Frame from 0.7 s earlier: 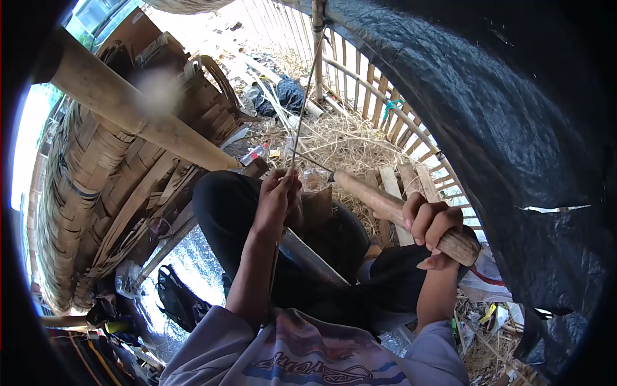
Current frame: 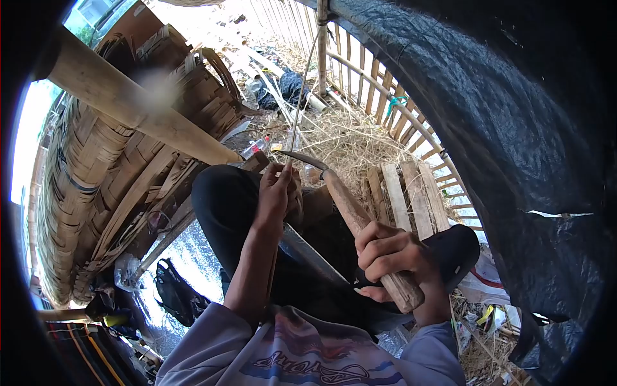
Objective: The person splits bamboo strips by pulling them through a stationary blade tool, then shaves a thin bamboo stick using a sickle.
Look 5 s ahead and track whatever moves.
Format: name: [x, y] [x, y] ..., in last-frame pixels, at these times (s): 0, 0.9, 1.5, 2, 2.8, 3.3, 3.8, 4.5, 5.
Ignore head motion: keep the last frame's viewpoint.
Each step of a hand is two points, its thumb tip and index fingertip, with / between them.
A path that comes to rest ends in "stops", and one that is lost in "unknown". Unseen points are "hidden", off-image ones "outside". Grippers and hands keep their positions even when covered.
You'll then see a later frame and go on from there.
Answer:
wooden-handled sickle: [349, 208] [326, 214] [341, 206] [342, 201] [363, 186] [347, 196] [326, 212] [370, 168] [309, 212]
thin bamboo stick: [292, 152] [282, 157] [290, 157] [299, 160] [298, 158] [278, 149] [287, 150] [300, 153] [277, 139]
left hand: [290, 165]/[292, 171] [283, 167]/[284, 175] [287, 170]/[292, 175] [295, 173]/[299, 179] [294, 170]/[298, 178] [276, 159]/[282, 166] [285, 159]/[295, 165] [293, 170]/[303, 179] [274, 158]/[285, 163]
right hand: [362, 291]/[375, 279] [334, 292]/[333, 282] [350, 289]/[360, 280] [345, 283]/[351, 274] [364, 255]/[377, 244] [358, 291]/[376, 279] [336, 298]/[347, 293] [354, 234]/[365, 228] [312, 299]/[317, 294]

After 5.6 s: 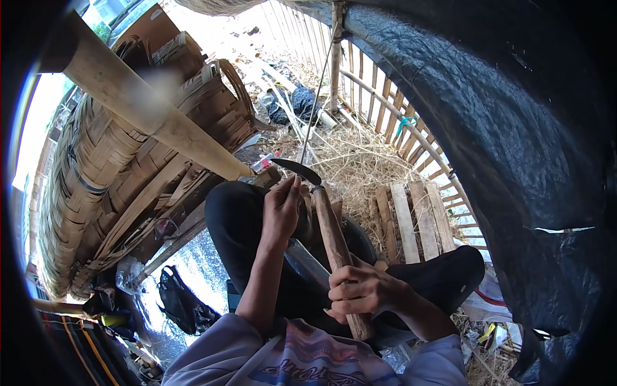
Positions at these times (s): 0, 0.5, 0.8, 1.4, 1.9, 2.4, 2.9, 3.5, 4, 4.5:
wooden-handled sickle: [331, 232] [349, 217] [351, 213] [338, 229] [353, 207] [447, 166] [427, 187] [458, 172] [451, 200] [455, 200]
thin bamboo stick: [302, 157] [302, 163] [290, 162] [305, 162] [322, 174] [365, 200] [357, 190] [351, 216] [305, 196] [234, 182]
left hand: [298, 181]/[307, 183] [298, 181]/[310, 179] [289, 178]/[299, 176] [301, 180]/[312, 180] [314, 190]/[325, 189] [335, 244]/[343, 238] [333, 242]/[332, 230] [324, 261]/[320, 248] [277, 235]/[287, 209] [253, 182]/[251, 183]
right hand: [332, 313]/[340, 309] [339, 291]/[349, 286] [337, 288]/[348, 288] [338, 308]/[348, 304] [342, 285]/[350, 278] [437, 201]/[451, 201] [411, 246]/[429, 241] [434, 187]/[447, 190] [463, 190]/[468, 189] [448, 188]/[455, 192]

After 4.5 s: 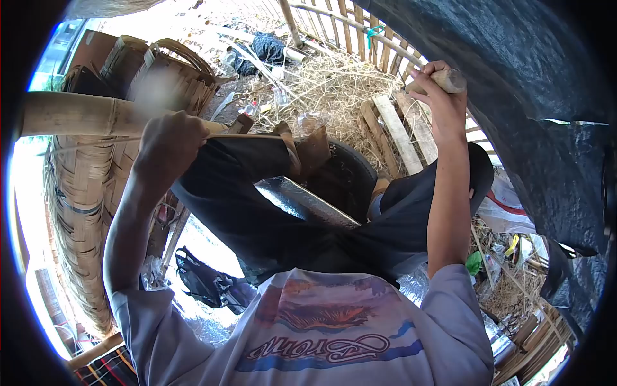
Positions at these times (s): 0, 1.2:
wooden-handled sickle: [427, 83] [338, 127]
left hand: [196, 130]/[197, 132] [221, 121]/[218, 122]
right hand: [413, 70]/[424, 74] [330, 116]/[335, 122]

